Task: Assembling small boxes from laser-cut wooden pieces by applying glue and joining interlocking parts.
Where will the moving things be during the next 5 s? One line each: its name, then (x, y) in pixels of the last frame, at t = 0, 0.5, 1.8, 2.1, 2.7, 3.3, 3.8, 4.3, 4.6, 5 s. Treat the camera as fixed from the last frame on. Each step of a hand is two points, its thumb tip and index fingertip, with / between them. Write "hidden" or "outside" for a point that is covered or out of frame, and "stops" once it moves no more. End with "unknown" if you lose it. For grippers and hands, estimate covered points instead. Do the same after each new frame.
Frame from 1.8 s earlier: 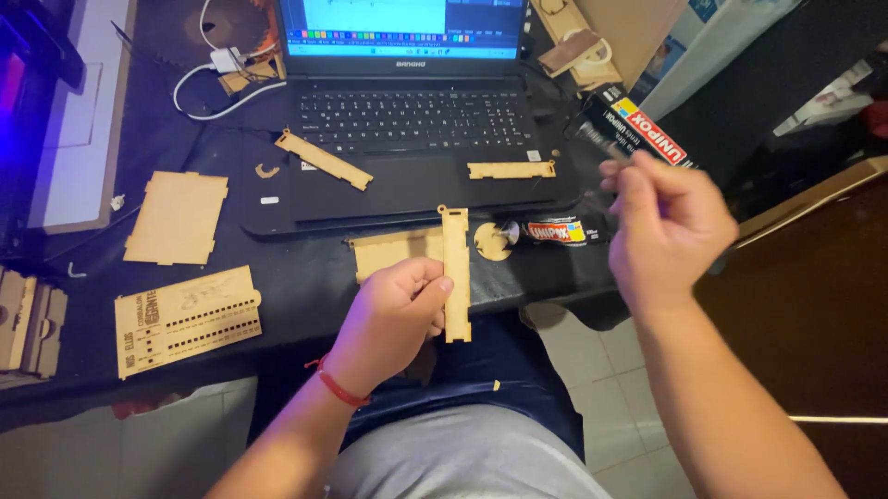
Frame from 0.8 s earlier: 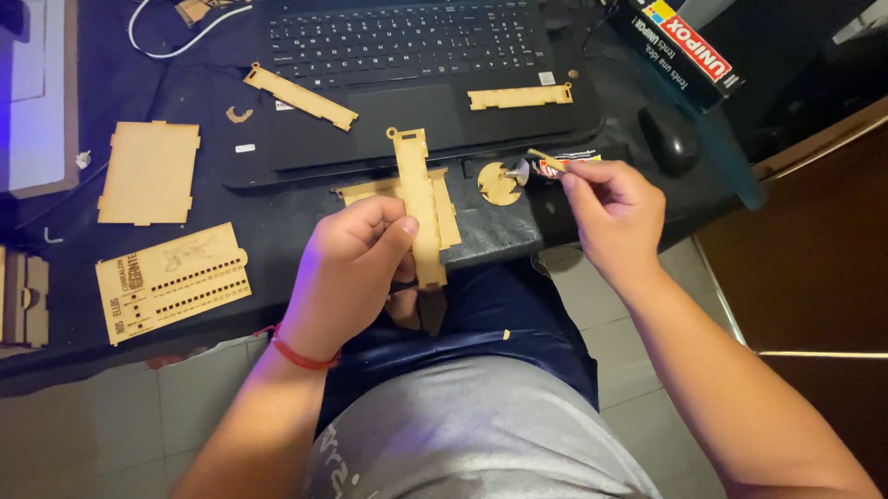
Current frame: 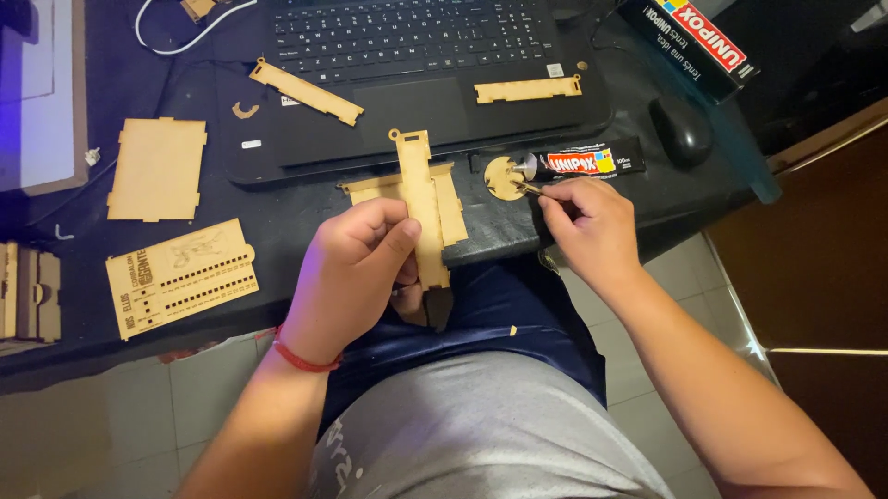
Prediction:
notched wooden side strip with ring: (422, 209) (427, 212) (486, 140) (511, 149) (554, 186) (544, 210) (523, 188) (533, 202) (536, 207) (540, 208)
small wooden glue applicator stick: (531, 189) (533, 173) outside outside (680, 18) (651, 91) (627, 158) (604, 221) (588, 207) (603, 216)
left hand: (416, 232)/(430, 242) (417, 234)/(430, 251) (464, 162)/(450, 189) (484, 164)/(471, 197) (524, 200)/(491, 235) (509, 229)/(511, 250) (496, 208)/(515, 229) (513, 215)/(523, 243) (518, 220)/(522, 249) (520, 222)/(522, 254)
right hand: (542, 199)/(541, 192) (543, 183)/(545, 173) (749, 11)/outside (759, 8)/outside (707, 35)/(752, 15) (687, 98)/(707, 98) (852, 227)/outside (646, 213)/(655, 227) (630, 204)/(634, 218) (634, 227)/(641, 234)

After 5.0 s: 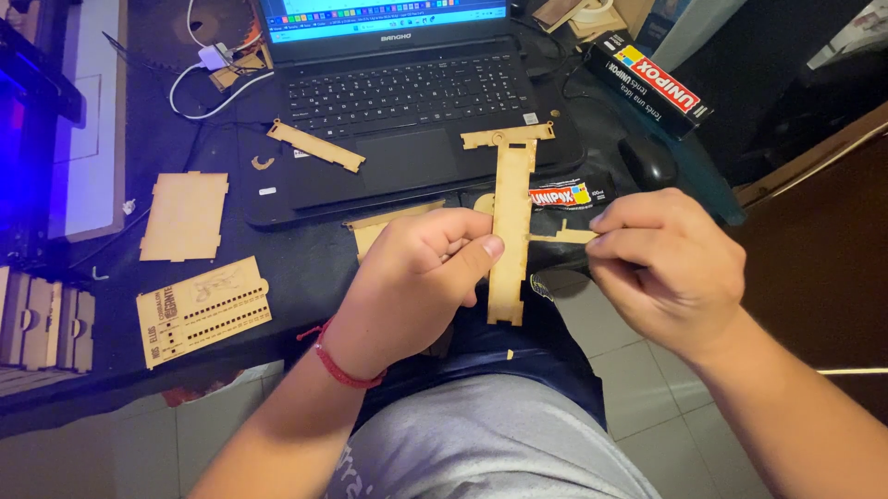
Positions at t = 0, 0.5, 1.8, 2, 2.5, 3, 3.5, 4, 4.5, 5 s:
notched wooden side strip with ring: (511, 233) (520, 239) (526, 247) (528, 246) (527, 241) (526, 242) (525, 241) (529, 243) (527, 242) (533, 251)
small wooden glue applicator stick: (563, 237) (570, 230) (556, 278) (563, 279) (558, 270) (556, 289) (558, 283) (561, 286) (561, 295) (561, 309)
left hand: (495, 245)/(498, 272) (501, 252)/(487, 289) (506, 254)/(509, 281) (508, 257)/(488, 295) (506, 255)/(489, 291) (506, 255)/(488, 294) (505, 255)/(488, 291) (508, 257)/(486, 290) (509, 252)/(509, 289) (520, 257)/(525, 282)
right hand: (590, 245)/(595, 251) (596, 233)/(603, 244) (581, 286)/(588, 290) (593, 288)/(594, 290) (598, 273)/(577, 269) (596, 289)/(581, 286) (596, 292)/(573, 271) (595, 284)/(585, 272) (595, 299)/(586, 286) (585, 318)/(580, 304)

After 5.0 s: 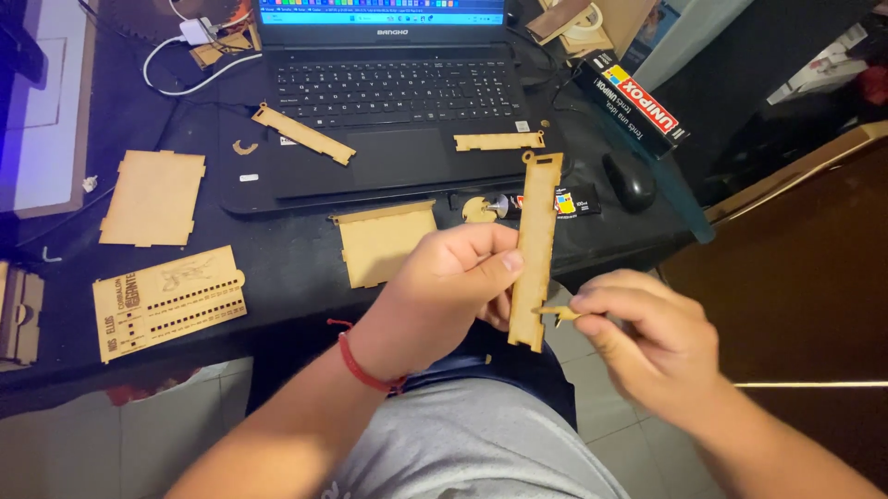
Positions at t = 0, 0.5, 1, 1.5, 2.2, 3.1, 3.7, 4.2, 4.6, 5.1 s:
notched wooden side strip with ring: (534, 252) (549, 267) (549, 275) (546, 265) (546, 277) (551, 284) (540, 285) (538, 280) (545, 280) (537, 282)
small wooden glue applicator stick: (556, 312) (559, 318) (560, 330) (573, 321) (600, 260) (589, 265) (582, 255) (577, 257) (568, 267) (576, 267)
left hand: (521, 258)/(524, 283) (537, 274)/(556, 284) (535, 281)/(556, 297) (522, 282)/(529, 305) (520, 291)/(477, 321) (526, 296)/(488, 327) (521, 293)/(527, 319) (516, 289)/(509, 322) (520, 291)/(513, 323) (516, 292)/(504, 327)
right hand: (580, 321)/(576, 308) (593, 319)/(580, 305) (584, 338)/(579, 324) (612, 326)/(599, 315) (640, 259)/(626, 254) (624, 257)/(614, 258) (608, 265)/(603, 257) (614, 264)/(605, 261) (609, 269)/(596, 261) (622, 264)/(607, 266)

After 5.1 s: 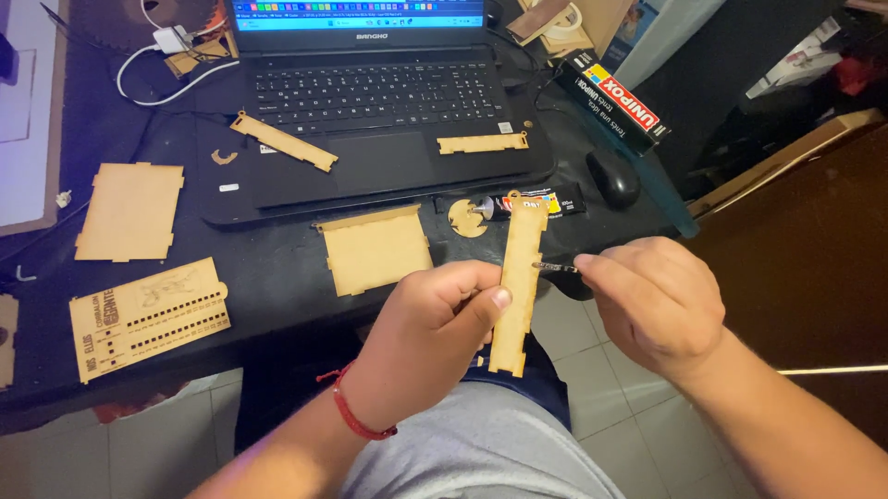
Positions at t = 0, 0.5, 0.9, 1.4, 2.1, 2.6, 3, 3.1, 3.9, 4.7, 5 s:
notched wooden side strip with ring: (518, 284) (519, 286) (516, 289) (518, 289) (515, 296) (508, 297) (513, 299) (512, 296) (315, 204) (331, 287) (389, 308)
small wooden glue applicator stick: (556, 268) (549, 259) (539, 262) (543, 265) (548, 271) (535, 294) (536, 298) (537, 304) (519, 247) (496, 230) (496, 230)
left hand: (497, 294)/(486, 330) (496, 296)/(485, 332) (495, 299)/(509, 322) (496, 299)/(517, 319) (496, 308)/(492, 341) (492, 308)/(505, 332) (495, 312)/(487, 346) (493, 311)/(473, 348) (315, 239)/(338, 242) (335, 301)/(330, 302) (392, 318)/(389, 325)
right hand: (601, 262)/(587, 265) (588, 268)/(577, 256) (586, 263)/(569, 262) (592, 264)/(571, 266) (586, 276)/(578, 272) (561, 306)/(555, 296) (573, 302)/(561, 296) (572, 312)/(558, 300) (535, 256)/(531, 251) (499, 256)/(492, 258) (446, 330)/(442, 328)

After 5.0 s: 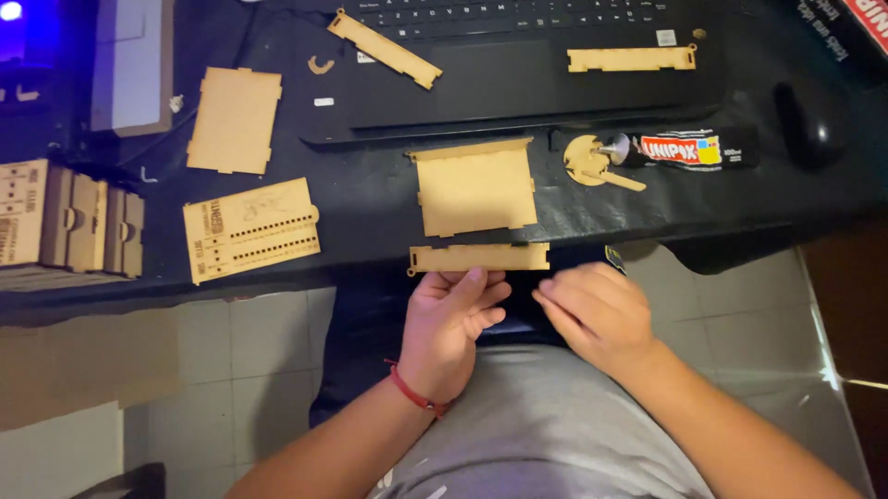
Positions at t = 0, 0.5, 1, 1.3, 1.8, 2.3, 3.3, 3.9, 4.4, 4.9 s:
notched wooden side strip with ring: (480, 258) (485, 250) (488, 249) (483, 241) (482, 240) (482, 237) (486, 234) (486, 228) (483, 212) (495, 219)
left hand: (481, 269)/(477, 276) (491, 258)/(495, 285) (480, 305)/(475, 308) (439, 264)/(427, 257) (437, 248)/(422, 247) (436, 235)/(433, 216) (432, 216)/(439, 214) (433, 212)/(437, 209) (430, 206)/(432, 198) (431, 214)/(428, 201)
right hand: (541, 294)/(537, 292) (538, 255)/(540, 250) (540, 253)/(546, 253) (542, 252)/(548, 251) (542, 252)/(548, 251) (536, 252)/(543, 247) (542, 248)/(548, 237) (545, 240)/(551, 230) (546, 223)/(548, 210) (527, 287)/(535, 241)

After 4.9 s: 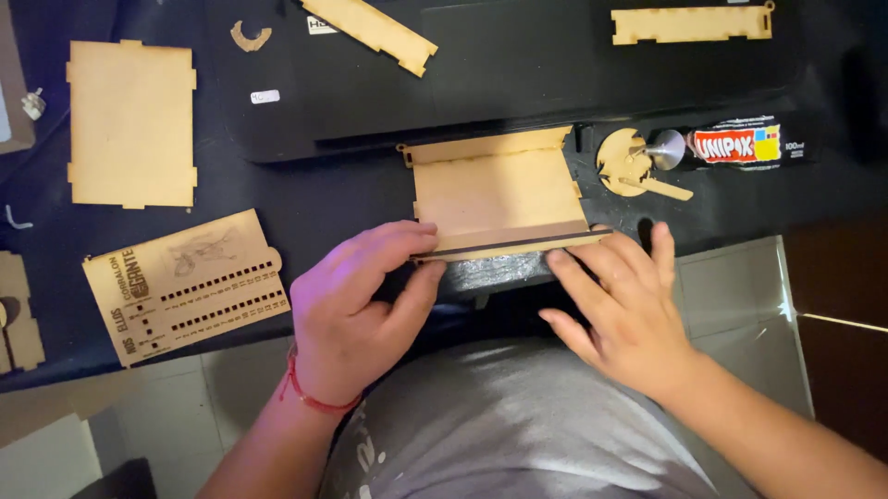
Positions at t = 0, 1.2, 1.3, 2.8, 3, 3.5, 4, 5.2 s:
notched wooden side strip with ring: (511, 247) (504, 247) (503, 244) (498, 242) (501, 242) (498, 244) (489, 242) (472, 226)
wooden box base with one attached wall: (497, 187) (498, 187) (495, 178) (498, 177) (498, 177) (494, 172) (490, 168) (471, 162)
left hand: (433, 258)/(430, 247) (418, 258)/(417, 241) (417, 259)/(423, 241) (410, 255)/(407, 234) (418, 259)/(416, 238) (418, 258)/(411, 230) (406, 258)/(396, 233) (395, 253)/(387, 227)
right hand: (543, 312)/(553, 259) (546, 330)/(537, 268) (498, 345)/(482, 274) (509, 347)/(466, 293) (488, 351)/(459, 278) (428, 348)/(416, 276) (418, 485)/(390, 445) (475, 331)/(490, 254)

